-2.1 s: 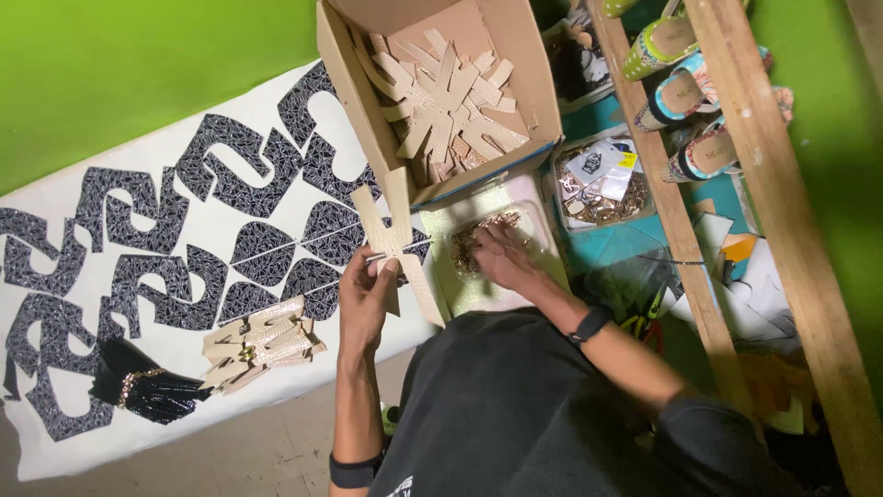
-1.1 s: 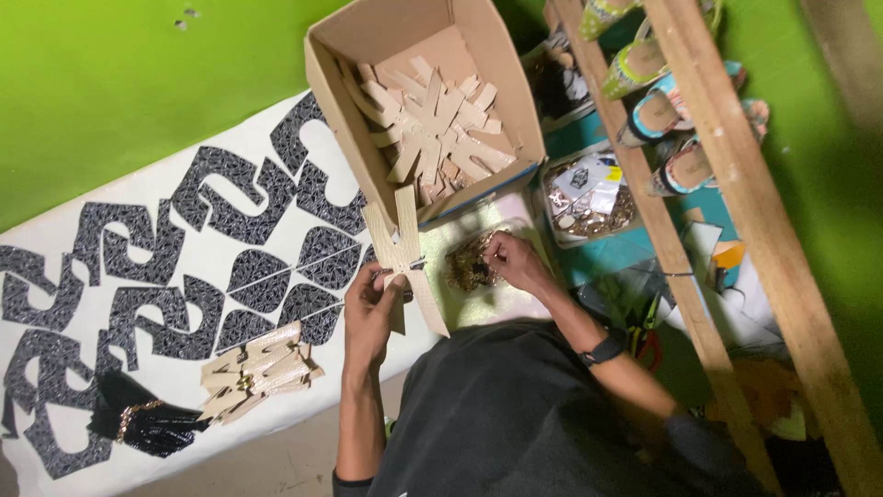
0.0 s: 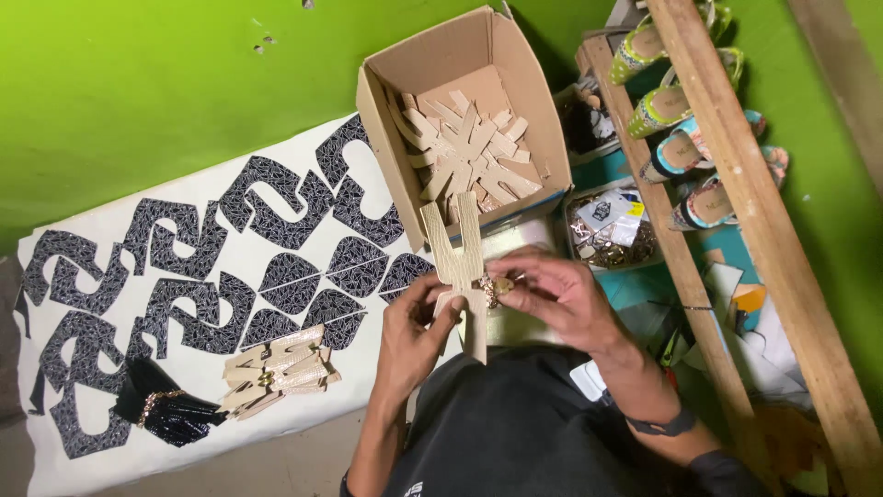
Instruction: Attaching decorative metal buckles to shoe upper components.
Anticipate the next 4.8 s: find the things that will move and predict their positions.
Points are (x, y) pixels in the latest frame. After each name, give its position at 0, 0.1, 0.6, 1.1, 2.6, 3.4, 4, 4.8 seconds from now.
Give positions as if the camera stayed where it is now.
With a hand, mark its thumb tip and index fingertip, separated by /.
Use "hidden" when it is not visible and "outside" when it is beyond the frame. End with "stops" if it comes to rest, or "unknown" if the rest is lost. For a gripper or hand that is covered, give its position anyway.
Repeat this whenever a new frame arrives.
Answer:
beige H-shaped shoe upper: (462, 282) (464, 287) (477, 303) (482, 295) (472, 329) (471, 332) (461, 310) (472, 294)
small gold buckle: (501, 286) (497, 291) (490, 307) (490, 313) (492, 370) (487, 345) (486, 330) (485, 323)
left hand: (459, 302)/(454, 283) (462, 306)/(458, 284) (474, 326)/(469, 297) (476, 320)/(469, 293) (481, 380)/(478, 363) (481, 372)/(477, 347) (472, 348)/(468, 333) (477, 336)/(475, 318)
right hand: (507, 299)/(494, 270) (502, 307)/(488, 279) (496, 323)/(505, 300) (495, 322)/(505, 299) (491, 379)/(496, 362) (497, 357)/(494, 351) (485, 349)/(489, 329) (492, 338)/(497, 310)

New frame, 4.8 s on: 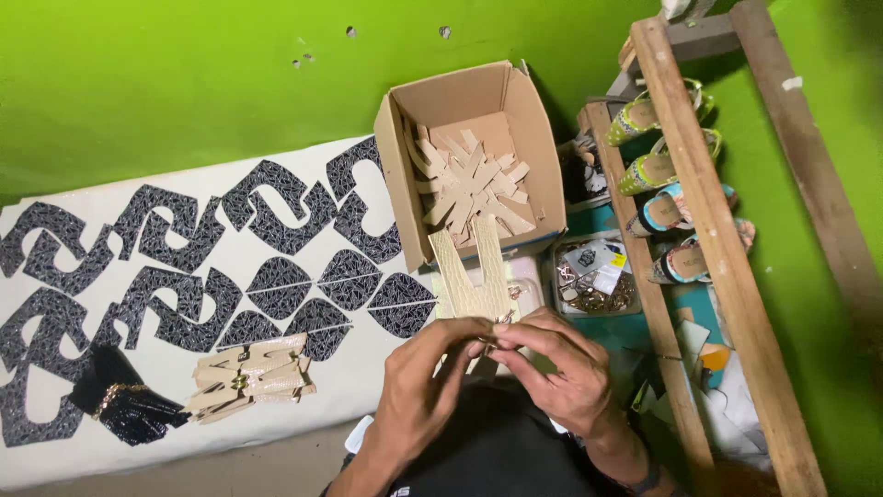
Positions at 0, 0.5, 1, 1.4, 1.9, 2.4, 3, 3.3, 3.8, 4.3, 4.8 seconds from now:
beige H-shaped shoe upper: (481, 311) (474, 310) (483, 316) (482, 322) (483, 344) (476, 346) (466, 378) (445, 405) (440, 470) (432, 484) (459, 423)
small gold buckle: (491, 340) (508, 334) (492, 331) (502, 342) (492, 359) (488, 358) (471, 394) (443, 422) (436, 434) (427, 448) (448, 392)
left hand: (481, 351)/(483, 333) (464, 333)/(442, 285) (476, 345)/(470, 308) (467, 342)/(458, 303) (474, 371)/(466, 332) (466, 376)/(461, 335) (453, 407)/(449, 363) (428, 426)/(433, 388) (403, 471)/(414, 455) (414, 462)/(409, 456) (435, 410)/(434, 402)
right hand: (495, 355)/(505, 328) (518, 350)/(521, 329) (507, 342)/(501, 327) (505, 350)/(517, 333) (491, 357)/(506, 342) (486, 362)/(498, 338) (478, 392)/(486, 375) (454, 427)/(451, 407) (435, 486)/(442, 440) outside/(443, 472) (470, 437)/(468, 396)

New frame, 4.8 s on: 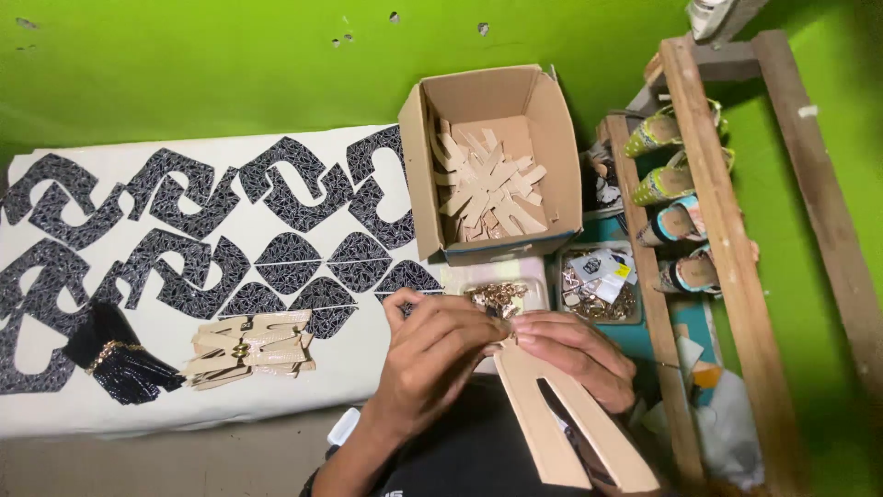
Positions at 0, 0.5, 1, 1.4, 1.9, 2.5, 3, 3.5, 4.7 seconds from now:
beige H-shaped shoe upper: (513, 356) (514, 307) (523, 288) (503, 315) (311, 370) (192, 438) (165, 436) (179, 367) (203, 363)
small gold buckle: (505, 329) hidden hidden hidden hidden (150, 472) (146, 459) hidden hidden
left hand: (488, 346)/(494, 333) (497, 290)/(499, 272) (510, 259)/(509, 246) (469, 301)/(470, 287) (235, 406)/(237, 390) (118, 468)/(108, 416) (114, 463)/(108, 448) (114, 393)/(117, 381) (90, 371)/(98, 371)
right hand: (520, 372)/(525, 332) (526, 312)/(523, 273) (530, 274)/(532, 243) (498, 331)/(487, 293) (296, 383)/(300, 368) (174, 460)/(182, 437) (199, 495)/(215, 460) (197, 379)/(201, 373) (114, 396)/(135, 371)

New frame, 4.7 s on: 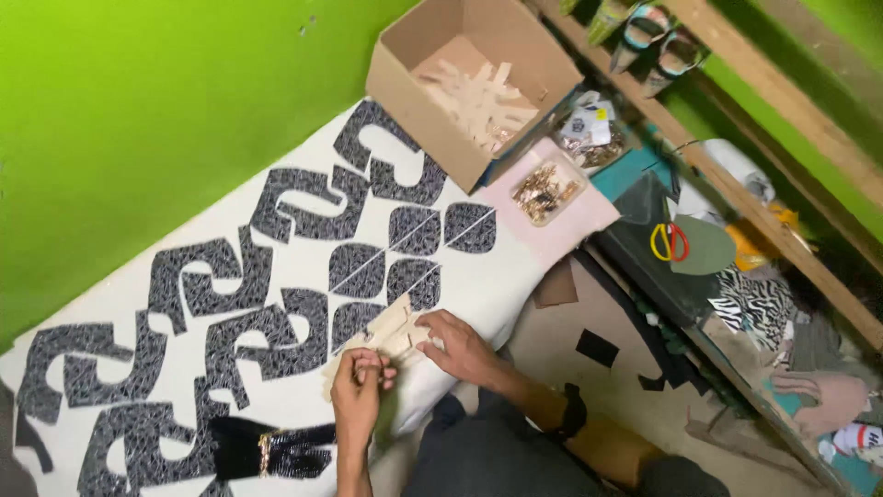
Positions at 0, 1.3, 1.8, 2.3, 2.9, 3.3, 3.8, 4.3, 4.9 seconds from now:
beige H-shaped shoe upper: hidden hidden (490, 127) (547, 84) (541, 171) (544, 174) (548, 161) (535, 157) (536, 155)
left hand: (373, 361)/(378, 358) (505, 104)/(496, 106) (498, 105)/(493, 114) (539, 102)/(527, 103) (547, 190)/(529, 170) (550, 190)/(531, 173) (554, 165)/(540, 164) (541, 162)/(525, 159) (542, 159)/(529, 158)
right hand: (421, 346)/(418, 323) (518, 114)/(506, 106) (496, 135)/(486, 131) (590, 120)/(581, 110) (586, 199)/(580, 191) (583, 186)/(582, 180) (580, 181)/(569, 180) (588, 168)/(580, 169) (572, 184)/(565, 183)

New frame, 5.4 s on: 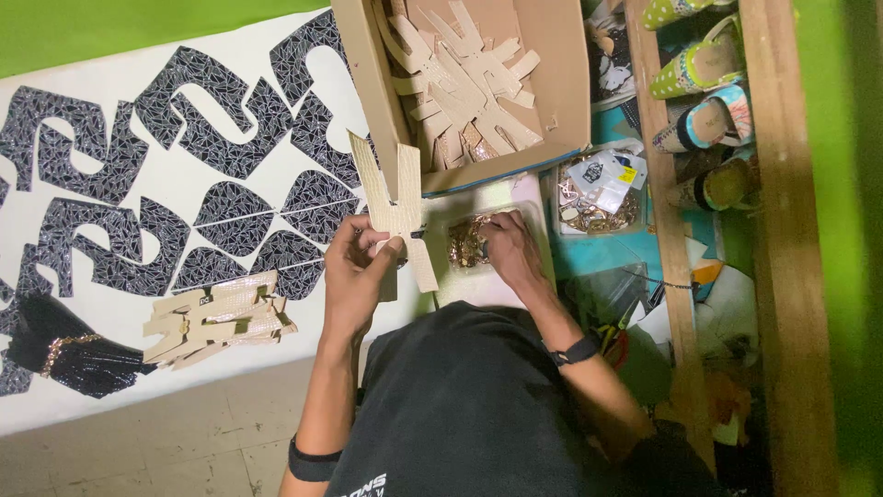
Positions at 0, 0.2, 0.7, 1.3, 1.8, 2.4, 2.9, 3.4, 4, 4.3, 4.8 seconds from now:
beige H-shaped shoe upper: (399, 229) (396, 229) (401, 229) (415, 233) (427, 236) (418, 240) (434, 245) (516, 339) (513, 399) (508, 391) (508, 387)
small gold buckle: hidden hidden hidden hidden hidden hidden (509, 255) (558, 383) (539, 411) (540, 395) (532, 386)
left hand: (398, 243)/(387, 227) (394, 241)/(384, 225) (400, 242)/(390, 226) (413, 243)/(404, 227) (422, 250)/(414, 228) (417, 262)/(402, 231) (430, 268)/(419, 233) (497, 375)/(487, 314) (490, 443)/(484, 390) (481, 443)/(471, 392) (478, 435)/(474, 386)
right hand: (494, 239)/(483, 229) (486, 243)/(479, 230) (477, 257)/(477, 247) (500, 247)/(506, 241) (496, 253)/(494, 239) (474, 243)/(463, 230) (513, 266)/(511, 244) (557, 399)/(573, 366) (528, 425)/(568, 409) (532, 410)/(569, 389) (525, 400)/(558, 376)

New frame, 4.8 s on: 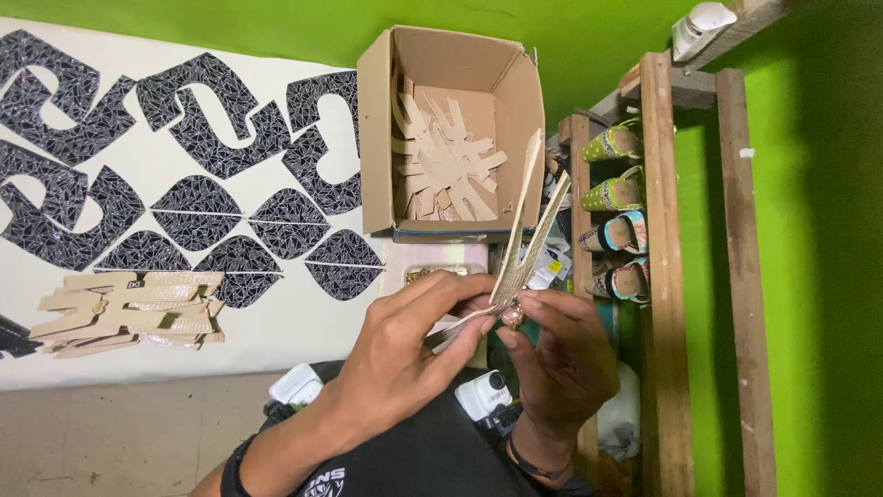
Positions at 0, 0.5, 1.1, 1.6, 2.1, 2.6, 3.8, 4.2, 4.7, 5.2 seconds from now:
beige H-shaped shoe upper: (502, 301) (502, 306) (504, 309) (501, 310) (508, 320) (507, 299) (505, 302) (501, 315) (507, 316) (505, 325)
small gold buckle: (512, 316) (507, 316) (510, 322) (502, 323) (501, 315) (500, 307) (505, 314) (504, 324) (511, 329) (507, 342)
left hand: (482, 322)/(488, 282) (484, 323)/(502, 278) (479, 327)/(500, 288) (493, 338)/(497, 289) (487, 330)/(500, 302) (482, 313)/(486, 289) (479, 319)/(486, 283) (485, 325)/(494, 301) (500, 344)/(503, 306) (492, 336)/(497, 317)
right hand: (504, 330)/(533, 305) (501, 323)/(529, 306) (504, 323)/(528, 313) (497, 329)/(519, 313) (513, 326)/(579, 285) (513, 313)/(541, 281) (496, 319)/(523, 311) (500, 328)/(522, 326) (514, 334)/(526, 328) (507, 351)/(562, 342)

